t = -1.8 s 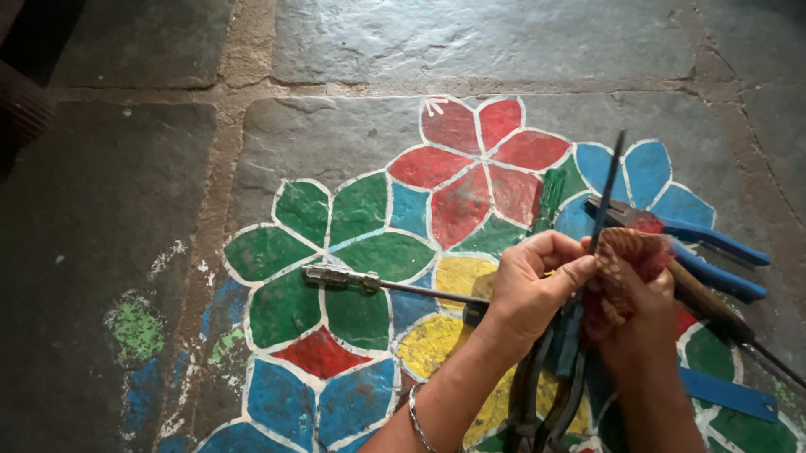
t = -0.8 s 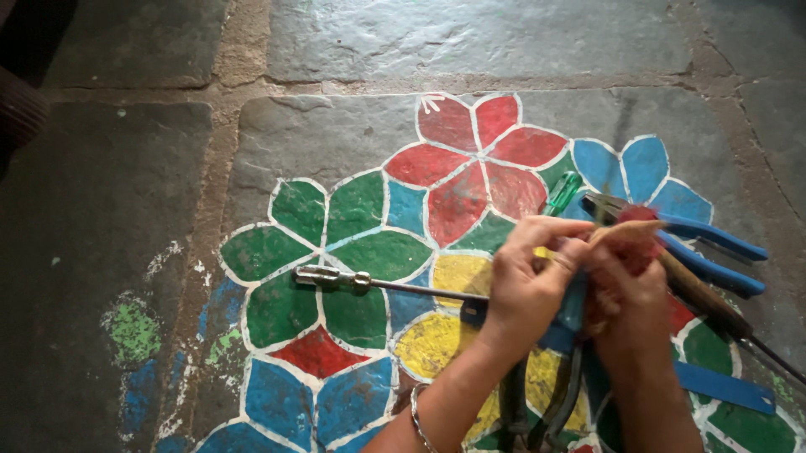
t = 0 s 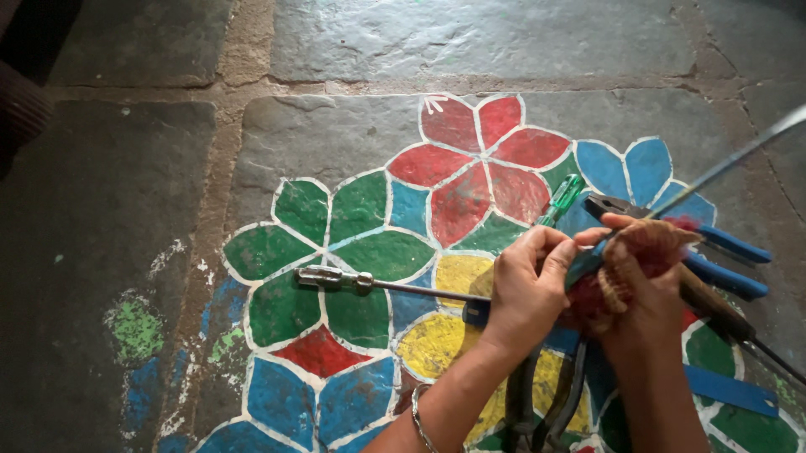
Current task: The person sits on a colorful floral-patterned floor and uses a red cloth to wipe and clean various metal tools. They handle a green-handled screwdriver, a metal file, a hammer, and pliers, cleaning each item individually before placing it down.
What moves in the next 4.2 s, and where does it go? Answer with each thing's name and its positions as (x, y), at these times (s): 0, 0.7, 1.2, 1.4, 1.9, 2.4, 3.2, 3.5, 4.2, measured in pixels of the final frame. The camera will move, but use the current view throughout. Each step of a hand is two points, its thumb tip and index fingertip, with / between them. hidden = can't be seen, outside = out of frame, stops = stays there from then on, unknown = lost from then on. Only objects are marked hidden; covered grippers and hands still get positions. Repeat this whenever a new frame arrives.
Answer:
red and tan cloth: (632, 264) (639, 259) (637, 263) (634, 262) (619, 268) (605, 275) (590, 285) (603, 279) (602, 283)
blue-handled screwdriver: (655, 216) (682, 216) (675, 224) (678, 227) (671, 223) (601, 209) (598, 198) (568, 205) (589, 207)
left hand: (576, 241)/(574, 252) (593, 255)/(589, 266) (600, 258)/(583, 253) (600, 257)/(586, 257) (583, 238)/(581, 264) (592, 243)/(585, 235) (578, 236)/(582, 219) (579, 235)/(596, 232) (585, 238)/(608, 234)
right hand: (616, 243)/(614, 220) (636, 228)/(629, 210) (635, 231)/(616, 225) (635, 234)/(616, 233) (613, 236)/(595, 237) (610, 249)/(592, 271) (573, 279)/(582, 253) (600, 247)/(594, 254) (611, 248)/(580, 255)

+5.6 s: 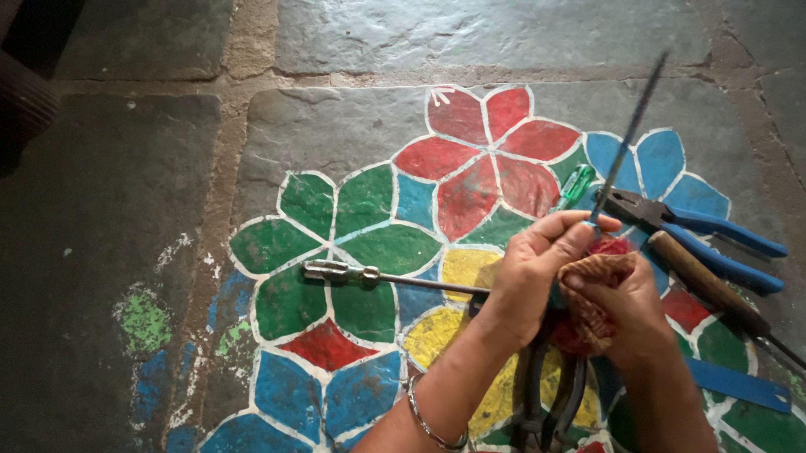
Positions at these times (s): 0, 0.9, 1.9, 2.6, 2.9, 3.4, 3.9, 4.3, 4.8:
red and tan cloth: (592, 289) (601, 283) (591, 285) (566, 277) (574, 272) (613, 268) (624, 274) (610, 273) (611, 273)
blue-handled screwdriver: (598, 208) (588, 205) (595, 207) (568, 192) (569, 193) (593, 199) (601, 197) (606, 198) (597, 192)
left hand: (587, 224)/(612, 223) (583, 224)/(585, 223) (584, 223)/(586, 226) (554, 220)/(574, 226) (563, 224)/(569, 223) (581, 220)/(608, 220) (601, 215)/(626, 217) (601, 230)/(608, 211) (593, 219)/(613, 207)
right hand: (575, 279)/(581, 267) (583, 273)/(584, 278) (571, 274)/(568, 272) (555, 267)/(554, 244) (559, 265)/(554, 251) (601, 253)/(595, 225) (624, 248)/(603, 245) (607, 255)/(601, 249) (602, 265)/(595, 249)

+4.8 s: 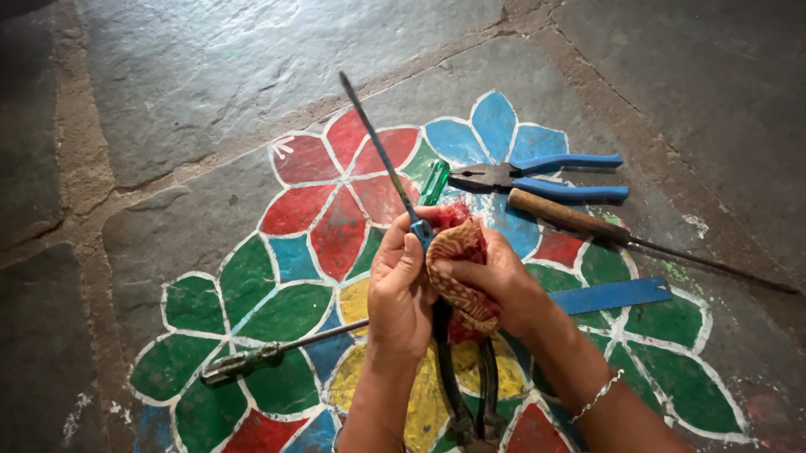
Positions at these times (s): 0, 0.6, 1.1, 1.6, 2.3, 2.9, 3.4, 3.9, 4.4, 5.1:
red and tan cloth: (458, 268) (473, 265) (474, 269) (471, 270) (475, 266) (459, 279) (475, 271) (458, 277) (452, 269) (463, 238)
blue-handled screwdriver: (407, 205) (408, 208) (408, 205) (404, 201) (403, 214) (399, 215) (422, 206) (395, 218) (378, 219) (397, 225)
left hand: (411, 233)/(430, 211) (415, 233)/(442, 220) (412, 234)/(432, 208) (408, 234)/(426, 214) (426, 238)/(430, 221) (424, 237)/(410, 234) (436, 239)/(446, 214) (424, 238)/(413, 233) (399, 232)/(398, 232) (421, 246)/(407, 240)
right hand: (445, 265)/(440, 250) (458, 249)/(445, 243) (467, 248)/(440, 232) (468, 266)/(438, 233) (464, 243)/(449, 251) (440, 251)/(429, 251) (463, 222)/(447, 244) (434, 257)/(431, 259) (425, 259)/(425, 253) (447, 233)/(464, 220)

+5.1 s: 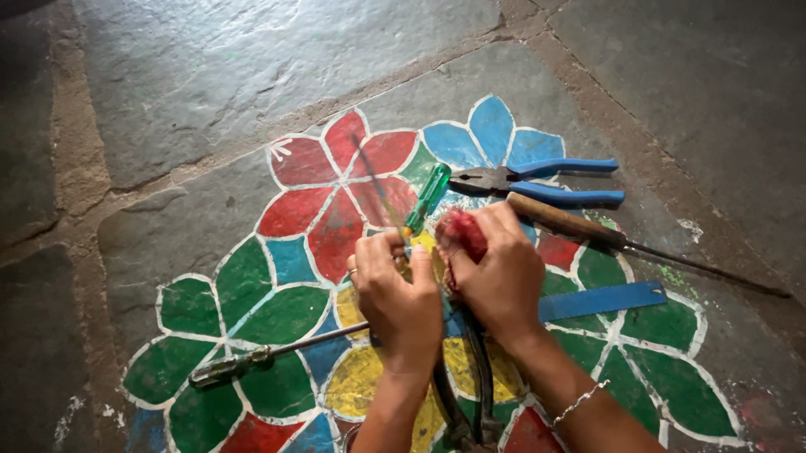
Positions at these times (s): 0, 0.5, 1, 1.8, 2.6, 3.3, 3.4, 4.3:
red and tan cloth: (460, 239) (486, 217) (488, 219) (471, 298) (457, 257) (449, 254) (451, 253) (455, 243)
wooden-handled metal file: (630, 243) (627, 245) (622, 244) (497, 202) (442, 239) (424, 240) (425, 240) (438, 241)
left hand: (418, 247)/(404, 241) (426, 260)/(418, 230) (433, 256)/(422, 233) (472, 273)/(475, 212) (401, 245)/(411, 271) (380, 234)/(379, 238) (405, 231)/(400, 234) (426, 235)/(415, 231)
right hand: (444, 234)/(462, 222) (478, 220)/(493, 184) (478, 214)/(497, 199) (473, 293)/(472, 262) (462, 236)/(470, 212) (452, 246)/(443, 221) (448, 250)/(444, 224) (455, 237)/(452, 217)

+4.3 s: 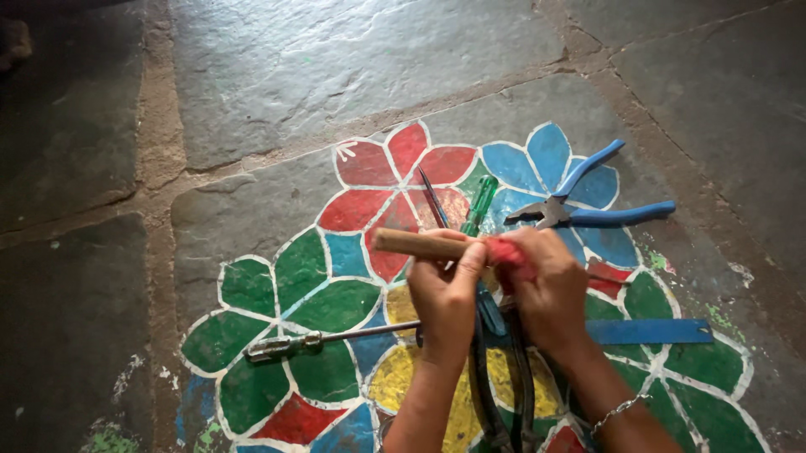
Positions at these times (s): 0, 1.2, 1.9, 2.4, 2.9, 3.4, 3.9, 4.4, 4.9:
red and tan cloth: (506, 257) (511, 261) (512, 260) (580, 248) (528, 263) (479, 279) (511, 264) (527, 257) (551, 236)
blue-handled screwdriver: (445, 226) (445, 226) (445, 226) (445, 226) (445, 226) (445, 226) (471, 266) (443, 270) (468, 261)
wooden-handled metal file: (490, 253) (493, 250) (487, 245) (435, 240) (496, 246) (494, 247) (497, 212) (497, 212) (503, 205)
blue-handled pliers: (573, 208) (573, 208) (573, 208) (573, 208) (573, 208) (573, 208) (573, 208) (573, 208) (572, 228)
left hand: (478, 245)/(467, 241) (470, 242)/(456, 209) (460, 241)/(452, 219) (401, 228)/(404, 236) (492, 234)/(483, 256) (432, 231)/(456, 262) (452, 234)/(456, 245) (419, 234)/(441, 242) (468, 244)/(465, 244)
right hand: (507, 251)/(505, 232) (515, 269)/(507, 250) (512, 264)/(507, 248) (584, 229)/(570, 241) (535, 249)/(526, 239) (475, 287)/(474, 261) (487, 292)/(485, 266) (497, 261)/(497, 249) (548, 237)/(548, 216)

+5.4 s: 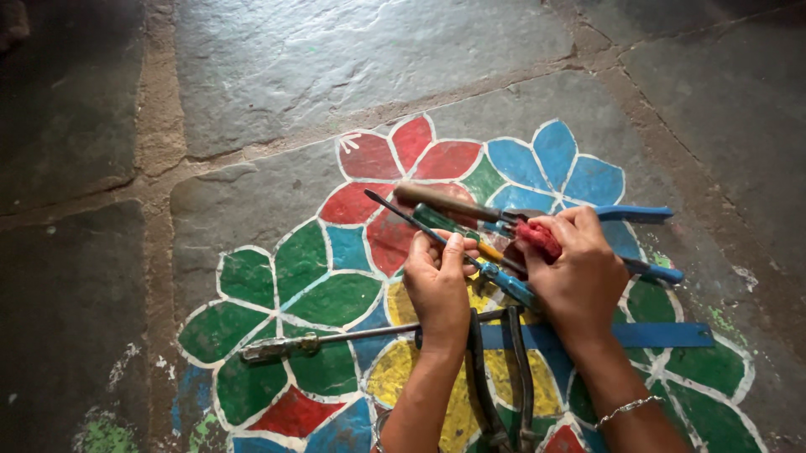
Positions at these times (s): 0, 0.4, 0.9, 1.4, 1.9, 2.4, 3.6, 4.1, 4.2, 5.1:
red and tan cloth: (538, 239) (527, 262) (474, 272) (508, 259) (619, 243) (441, 264) (554, 263) (513, 225) (507, 230) (538, 314)
blue-handled screwdriver: (461, 254) (466, 254) (458, 255) (450, 255) (439, 256) hidden (415, 278) (423, 274) (424, 276) (433, 288)
wooden-handled metal file: (506, 218) (483, 236) (459, 253) (445, 258) (448, 257) (438, 256) (443, 253) (444, 245) (444, 243) (457, 254)
green-handled screwdriver: (470, 239) (474, 240) (473, 232) (471, 240) (471, 240) (436, 229) (447, 236) (455, 245) (458, 245) (455, 256)
left hand: (456, 233)/(457, 238) (408, 235)/(424, 223) (428, 230)/(445, 236) (389, 234)/(413, 237) (396, 234)/(418, 237) (411, 231)/(434, 237) (410, 225)/(422, 223) (434, 217)/(438, 216) (437, 217)/(443, 216) (443, 210)/(457, 213)
right hand: (521, 237)/(534, 225) (505, 255)/(510, 242) (464, 279)/(486, 244) (489, 261)/(497, 253) (630, 219)/(619, 219) (468, 273)/(455, 241) (541, 256)/(539, 250) (495, 214)/(501, 204) (500, 225)/(492, 201) (542, 330)/(525, 275)

